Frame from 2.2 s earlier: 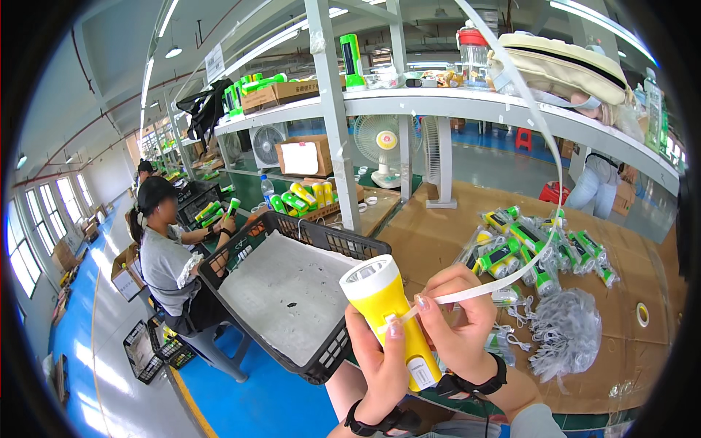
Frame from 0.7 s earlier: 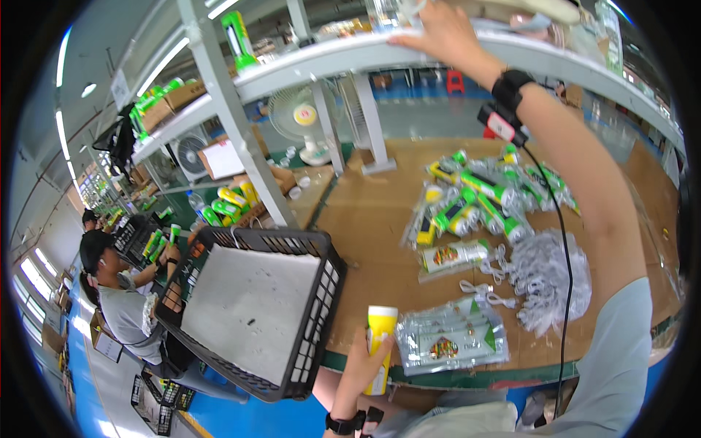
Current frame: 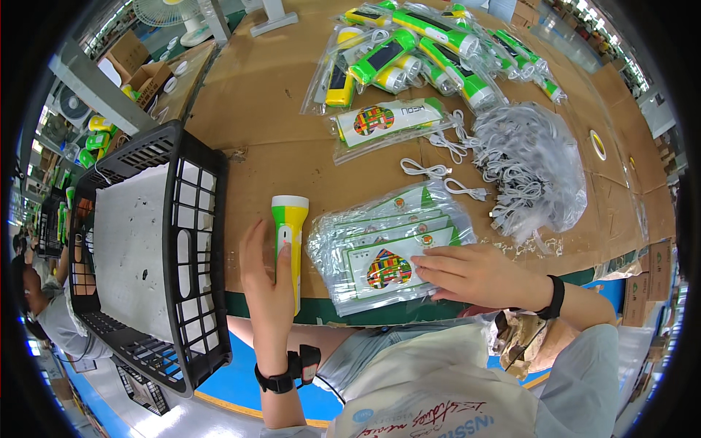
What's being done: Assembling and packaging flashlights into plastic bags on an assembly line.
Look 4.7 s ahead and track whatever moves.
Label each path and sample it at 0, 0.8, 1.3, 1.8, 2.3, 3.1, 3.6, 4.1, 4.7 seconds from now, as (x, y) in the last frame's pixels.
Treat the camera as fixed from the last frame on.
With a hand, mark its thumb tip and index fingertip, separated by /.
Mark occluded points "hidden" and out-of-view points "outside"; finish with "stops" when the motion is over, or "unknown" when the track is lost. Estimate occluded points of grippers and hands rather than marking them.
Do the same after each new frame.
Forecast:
yellow and green flashlight: (288, 250) (286, 254) (286, 254) (286, 254) (286, 254) (286, 254) (265, 229) (313, 264) (355, 284)
clear plastic bag with printed card: (396, 266) (419, 317) (389, 336) (397, 318) (388, 296) (349, 381) (306, 334) (301, 220) (367, 293)
left hand: (283, 247)/(265, 222) (434, 344)/(438, 325) (354, 358)/(356, 345) (364, 353)/(363, 346) (364, 351)/(357, 339) (291, 412)/(287, 407) (305, 417)/(298, 410) (319, 341)/(325, 320) (349, 338)/(346, 327)
right hand: (440, 298)/(428, 271) (470, 337)/(471, 328) (458, 322)/(456, 314) (406, 349)/(401, 341) (393, 333)/(388, 330) (372, 339)/(362, 316) (300, 226)/(278, 207) (330, 306)/(276, 234) (374, 300)/(349, 277)

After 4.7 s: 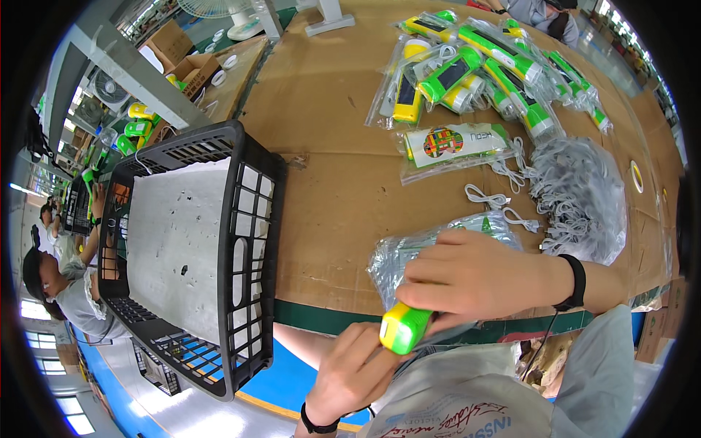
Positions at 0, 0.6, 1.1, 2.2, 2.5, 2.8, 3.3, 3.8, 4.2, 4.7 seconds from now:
yellow and green flashlight: (418, 312) (449, 282) (457, 283) (476, 269) (475, 285) (385, 345) (535, 88) (534, 53) stops
clear plastic bag with printed card: (422, 318) (450, 282) (458, 279) (473, 267) (473, 286) (379, 342) (535, 74) (533, 50) stops
left hand: (396, 357)/(397, 347) (405, 339)/(399, 332) (395, 337)/(407, 320) (381, 326)/(384, 321) (394, 356)/(398, 357) (265, 413)/(259, 397) (360, 330)/(361, 311) (460, 334)/(468, 303) outside/(560, 419) outside/(513, 407)
right hand: (430, 326)/(412, 304) (432, 294)/(425, 284) (451, 304)/(439, 287) (406, 332)/(408, 321) (428, 364)/(434, 358) (495, 306)/(502, 302) (611, 106)/(602, 106) (560, 107)/(568, 86) (580, 326)/(571, 311) (549, 385)/(536, 383)

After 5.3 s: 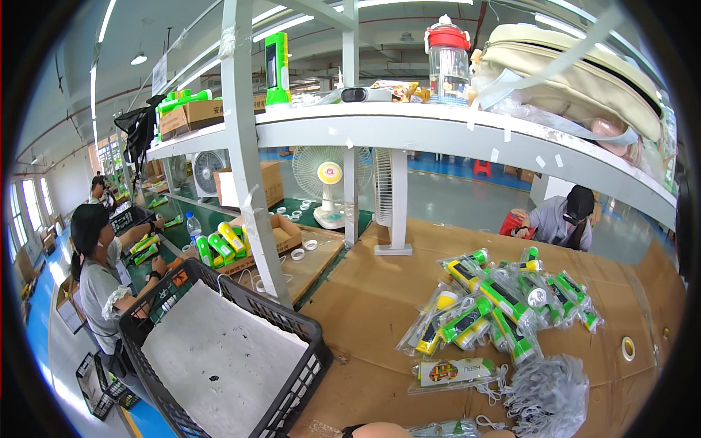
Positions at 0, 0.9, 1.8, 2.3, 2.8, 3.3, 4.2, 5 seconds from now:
yellow and green flashlight: (532, 291) (532, 291) (532, 291) (532, 291) (532, 291) (532, 291) (541, 287) (567, 273)
clear plastic bag with printed card: (532, 289) (532, 289) (532, 289) (532, 289) (532, 289) (532, 289) (541, 285) (566, 273)
pile of bagged flashlights: (499, 307) (499, 307) (499, 307) (499, 307) (499, 307) (499, 307) (511, 298) (537, 287)
left hand: outside outside outside outside (416, 404)/(434, 367) (415, 419)/(441, 377) (397, 418)/(421, 371) (400, 408)/(421, 366)
right hand: outside outside outside outside (446, 404)/(470, 367) (386, 368)/(388, 333) (433, 344)/(426, 321) (485, 324)/(480, 303)

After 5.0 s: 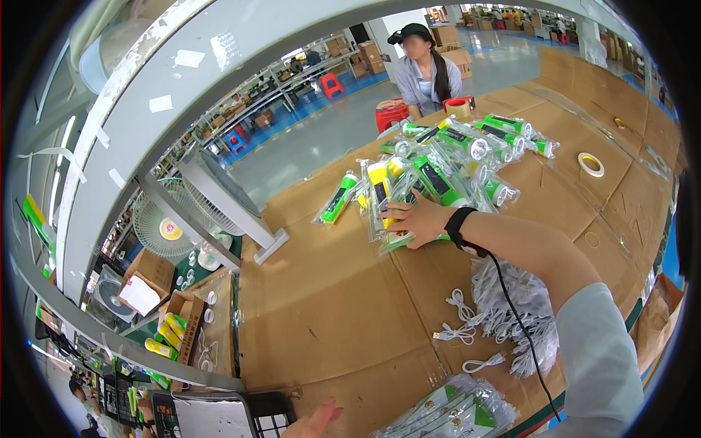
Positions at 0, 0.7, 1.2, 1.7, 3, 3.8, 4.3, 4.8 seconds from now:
left hand: outside/(326, 408) outside/(344, 410) outside/(401, 413) unknown
right hand: (411, 248)/(391, 231) outside outside (417, 387)/(393, 368) (437, 254)/(413, 245) (430, 391)/(408, 364) (434, 420)/(412, 395) outside

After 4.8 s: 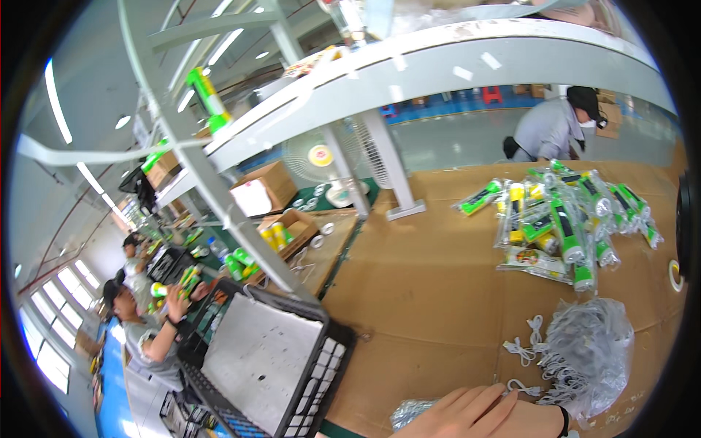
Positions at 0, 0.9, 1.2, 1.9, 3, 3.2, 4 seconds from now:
long white sticker strip: (93, 157) (93, 157) (93, 157) (93, 157) (260, 49) (308, 4) (399, 141)
yellow and green flashlight: hidden (199, 372) (199, 372) (239, 336) (224, 379) (226, 436) (344, 387)
left hand: (478, 435)/(516, 394) outside outside (235, 353)/(233, 342) (214, 361)/(237, 362) (237, 428)/(265, 419) (343, 361)/(372, 330)

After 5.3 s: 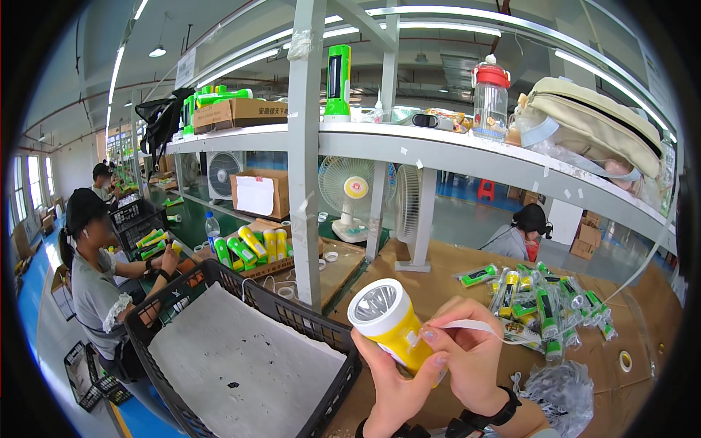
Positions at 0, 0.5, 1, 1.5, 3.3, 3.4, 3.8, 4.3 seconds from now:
long white sticker strip: (608, 301) (573, 329) (525, 208) (533, 201) (573, 131) (573, 115) (561, 128) (576, 132)
yellow and green flashlight: (403, 334) (412, 337) (398, 342) (399, 334) (429, 429) (429, 429) (429, 429) hidden
yellow and green flashlight: hidden hidden hidden hidden (187, 303) (187, 303) (187, 303) (202, 293)
left hand: (443, 350)/(378, 316) (410, 337)/(397, 309) (402, 329)/(355, 290) (410, 317)/(362, 285) (485, 378)/(483, 359) (499, 351)/(495, 333) (222, 309)/(222, 304) (216, 315)/(199, 300)
right hand: (423, 335)/(432, 323) (448, 320)/(447, 315) (448, 304)/(449, 303) (431, 328)/(437, 324) (500, 141)/(502, 136) (511, 137)/(511, 130) (518, 132)/(521, 112) (525, 137)/(529, 116)

